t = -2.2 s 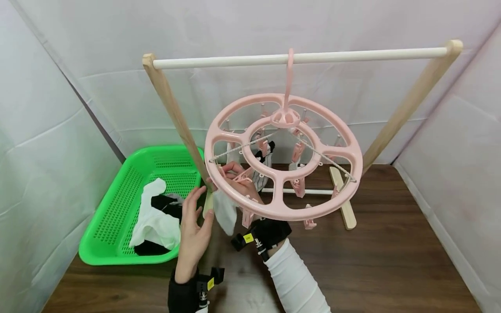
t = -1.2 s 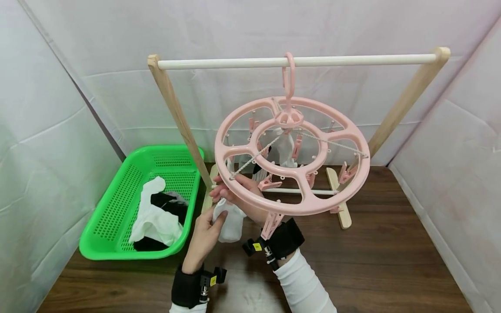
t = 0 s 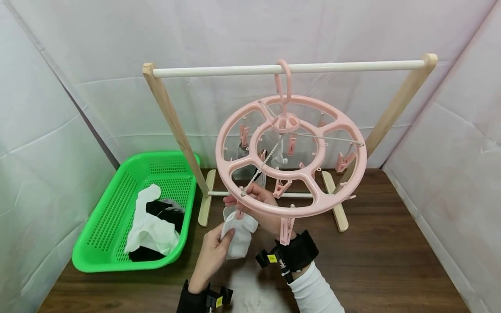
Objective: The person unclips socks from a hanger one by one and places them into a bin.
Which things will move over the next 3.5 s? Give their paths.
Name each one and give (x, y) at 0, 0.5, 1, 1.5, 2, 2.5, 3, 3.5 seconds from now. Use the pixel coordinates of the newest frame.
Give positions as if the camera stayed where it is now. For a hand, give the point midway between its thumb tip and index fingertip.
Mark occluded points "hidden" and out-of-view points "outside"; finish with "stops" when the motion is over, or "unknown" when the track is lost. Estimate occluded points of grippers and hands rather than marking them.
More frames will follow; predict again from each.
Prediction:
white sock: (239, 234) (236, 237) (228, 239) (227, 239) (221, 235) (209, 228) (195, 215) hidden
left hand: (239, 226) (236, 229) (228, 232) (227, 232) (221, 228) (210, 219) (194, 208) unknown
right hand: (243, 202) (249, 197) (252, 196) (252, 202) (258, 217) (262, 227) (265, 230) unknown

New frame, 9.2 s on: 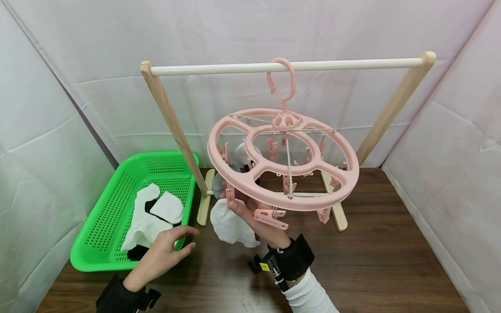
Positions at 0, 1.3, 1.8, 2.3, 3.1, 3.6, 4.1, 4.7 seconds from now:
white sock: hidden (256, 233) (255, 234) (251, 235) (243, 234) (224, 237) (202, 231) (178, 226)
left hand: (202, 236) (254, 225) (251, 223) (247, 222) (238, 227) (222, 224) (200, 218) (171, 213)

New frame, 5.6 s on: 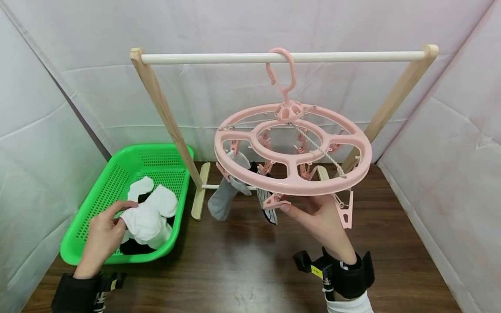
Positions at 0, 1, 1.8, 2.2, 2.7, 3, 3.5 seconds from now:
pink round clip hanger: (292, 146) (282, 139) (281, 137) (276, 144) stops
white sock: (146, 223) (149, 226) (159, 222) stops
left hand: (137, 206) (139, 213) (147, 217) (149, 219) (157, 220) (168, 223) (186, 229)
right hand: (286, 187) (308, 189) (314, 186) (312, 193) (302, 197) (294, 195) (284, 185)

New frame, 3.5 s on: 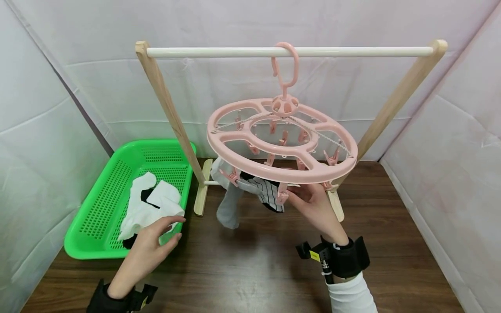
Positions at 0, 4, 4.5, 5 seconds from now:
black and white striped sock: (268, 192) (250, 212) (243, 223) (227, 222)
left hand: (189, 225) (236, 219) (229, 229) (212, 227)
right hand: (287, 182) (307, 180) unknown

